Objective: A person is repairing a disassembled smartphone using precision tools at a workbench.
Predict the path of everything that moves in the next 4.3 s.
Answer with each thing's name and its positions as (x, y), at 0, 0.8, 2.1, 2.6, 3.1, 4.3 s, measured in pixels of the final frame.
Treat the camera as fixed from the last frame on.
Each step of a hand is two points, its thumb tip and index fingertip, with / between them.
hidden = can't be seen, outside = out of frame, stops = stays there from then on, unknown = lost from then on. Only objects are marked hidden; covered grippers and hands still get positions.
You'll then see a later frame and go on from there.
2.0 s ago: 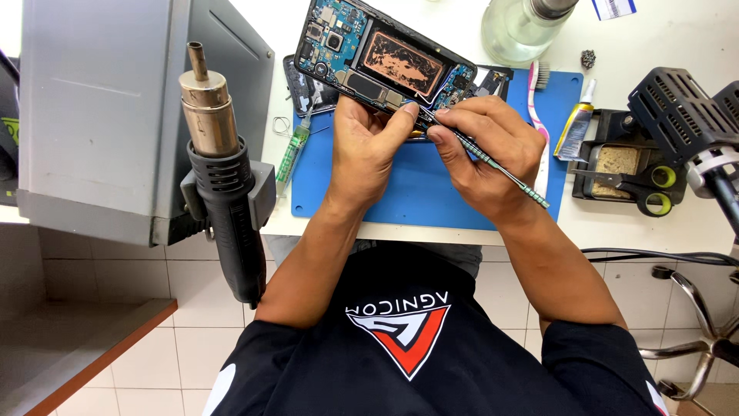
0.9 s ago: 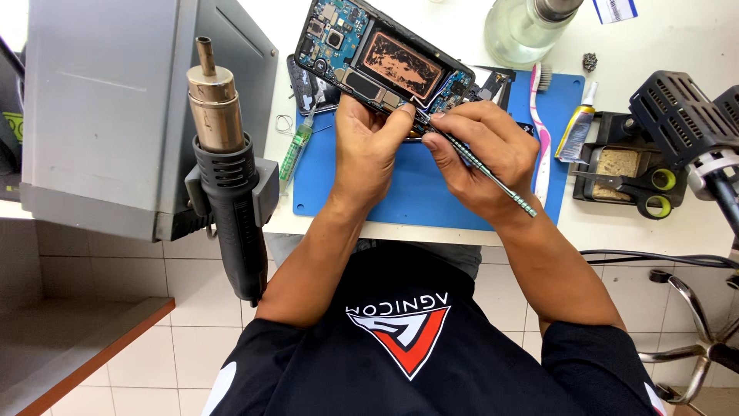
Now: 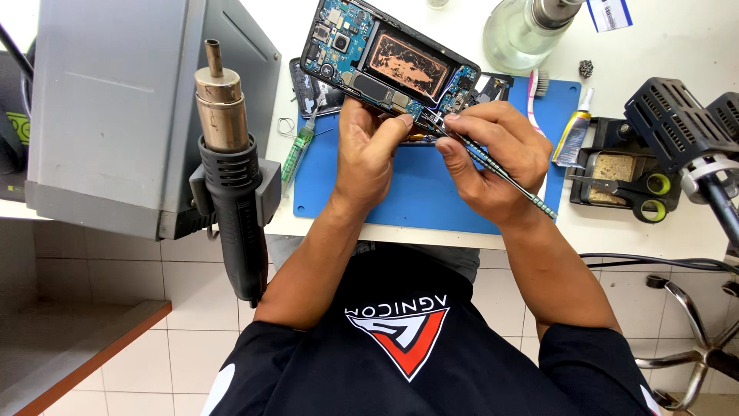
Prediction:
metal precision tweezers: (491, 165) (477, 168) (473, 173) (469, 174) (466, 175) (461, 178)
right hand: (443, 137)/(447, 122) (429, 137)/(431, 123) (430, 141)/(428, 130) (427, 140)/(425, 130) (426, 140)/(422, 132) (419, 147)/(419, 133)

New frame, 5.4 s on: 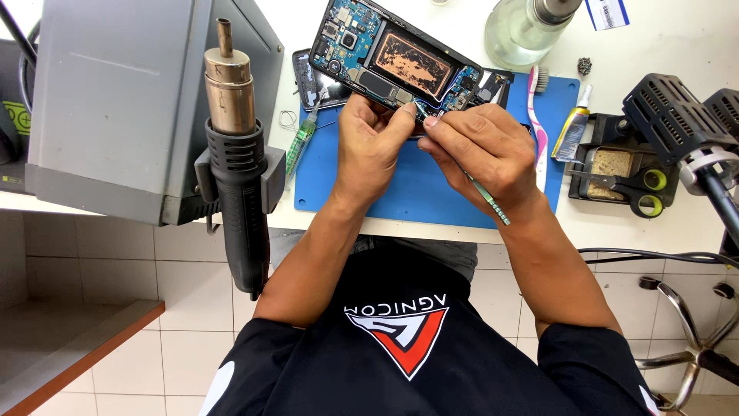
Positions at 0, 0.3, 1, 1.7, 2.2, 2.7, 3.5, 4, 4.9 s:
metal precision tweezers: (464, 169) (462, 169) (481, 157) (472, 162) (464, 166) (465, 167) (477, 157) stops
right hand: (422, 134)/(422, 124) (423, 135)/(420, 126) (433, 132)/(436, 114) (423, 132)/(428, 116) (420, 135)/(423, 122) (421, 135)/(423, 123) (426, 134)/(433, 117) stops

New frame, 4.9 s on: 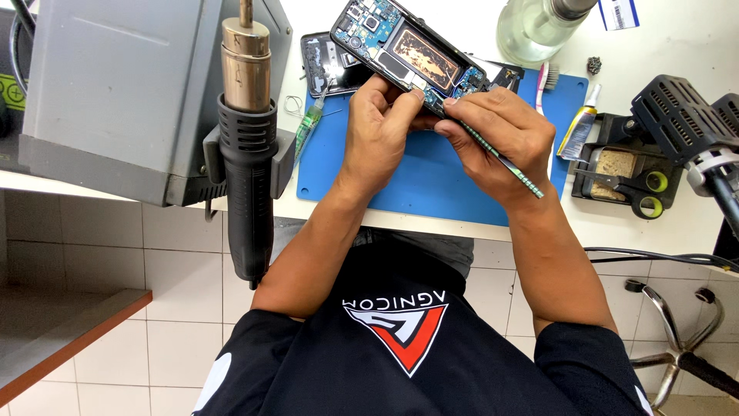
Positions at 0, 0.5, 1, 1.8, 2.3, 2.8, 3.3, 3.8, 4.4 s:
disassembled smartphone with exposed circuit board: (409, 54) (411, 54) (411, 51) (412, 49) (412, 51) (412, 50) (414, 49) (423, 45) (423, 42)
metal precision tweezers: (490, 149) (482, 154) (476, 158) (469, 163) (470, 164) (470, 163) (471, 164) (487, 159) (512, 150)
left hand: (418, 92)/(425, 87) (423, 89)/(425, 83) (424, 91)/(425, 82) (419, 97)/(422, 84) (423, 96)/(424, 82) (423, 94)/(423, 82) (429, 81)/(427, 78) (429, 84)/(426, 68) (431, 87)/(428, 66)
right hand: (439, 124)/(446, 109) (437, 120)/(439, 113) (436, 122)/(434, 115) (433, 125)/(430, 115) (435, 125)/(433, 114) (435, 125)/(434, 114) (435, 124)/(434, 116) (446, 126)/(449, 115) (461, 126)/(470, 107)

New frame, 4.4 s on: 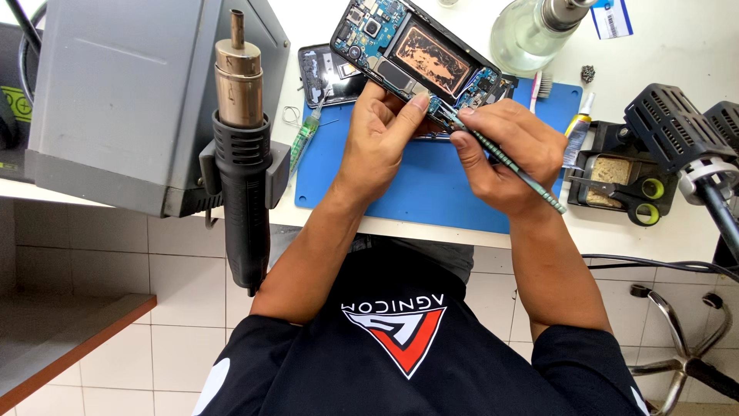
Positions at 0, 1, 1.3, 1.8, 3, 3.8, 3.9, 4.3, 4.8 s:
disassembled smartphone with exposed circuit board: (416, 54) (422, 52) (429, 55) (430, 62) (432, 62) (430, 63) stops
metal precision tweezers: (503, 159) (524, 103) (529, 92) (518, 93) (519, 91) (521, 85) (523, 86) stops
left hand: (424, 98)/(421, 77) (427, 101)/(433, 88) (437, 107)/(443, 91) (442, 114)/(444, 111) (441, 113)/(445, 119) (443, 112)/(447, 110) (444, 111)/(447, 107) (444, 112)/(448, 107) (440, 102)/(442, 101)
right hand: (454, 136)/(462, 118) (452, 111)/(471, 56) (455, 102)/(479, 57) (454, 105)/(478, 70) (454, 106)/(470, 82) stops

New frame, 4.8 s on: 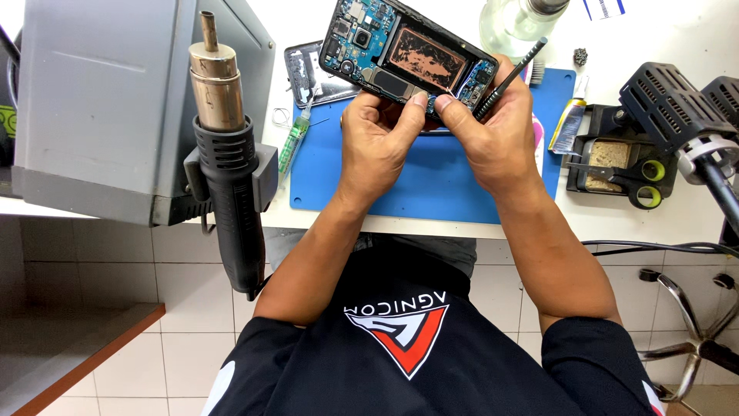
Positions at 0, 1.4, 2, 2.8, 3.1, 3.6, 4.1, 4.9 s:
disassembled smartphone with exposed circuit board: (408, 54) (408, 57) (408, 58) (407, 58) (407, 57) (409, 60) (405, 50) (387, 48)
metal precision tweezers: (510, 79) (506, 78) (505, 77) (504, 76) (503, 73) (503, 71) (506, 65) (482, 119)
left hand: (425, 96)/(428, 95) (424, 103)/(427, 106) (426, 105)/(430, 101) (425, 105)/(429, 104) (423, 104)/(427, 110) (426, 104)/(428, 112) (421, 99)/(425, 93) (407, 87)/(406, 88)
right hand: (440, 98)/(458, 75) (439, 94)/(459, 69) (439, 96)/(460, 71) (438, 95)/(456, 69) (433, 95)/(451, 71) (436, 95)/(458, 69) (436, 93)/(443, 67) (433, 95)/(441, 76)

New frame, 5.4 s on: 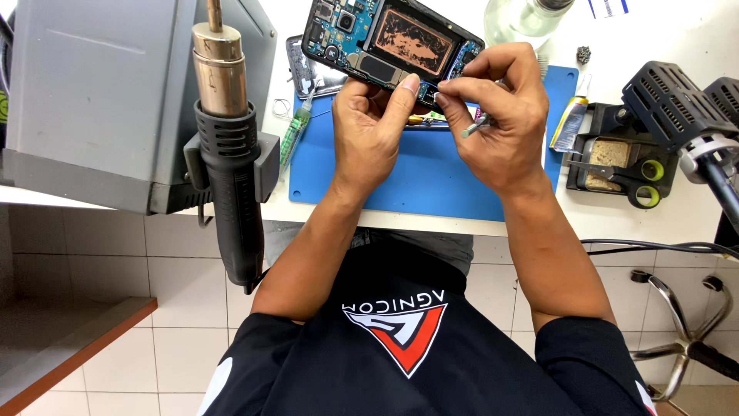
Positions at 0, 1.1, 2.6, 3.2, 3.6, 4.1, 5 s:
disassembled smartphone with exposed circuit board: (393, 40) (404, 41) (403, 41) (403, 40) (409, 44) stops
metal precision tweezers: (485, 117) (481, 110) (475, 113) (491, 111) (521, 79) (524, 74) (518, 79)
left hand: (416, 82)/(418, 84) (432, 97)/(428, 86) (428, 96)/(422, 81) (426, 93)/(418, 78) (430, 97)/(426, 84) stops
right hand: (440, 85)/(441, 85) (444, 84)/(448, 88) (445, 89)/(445, 87) (441, 87)/(447, 76) (441, 87)/(490, 17) (442, 89)/(470, 41) (443, 91)/(469, 45)

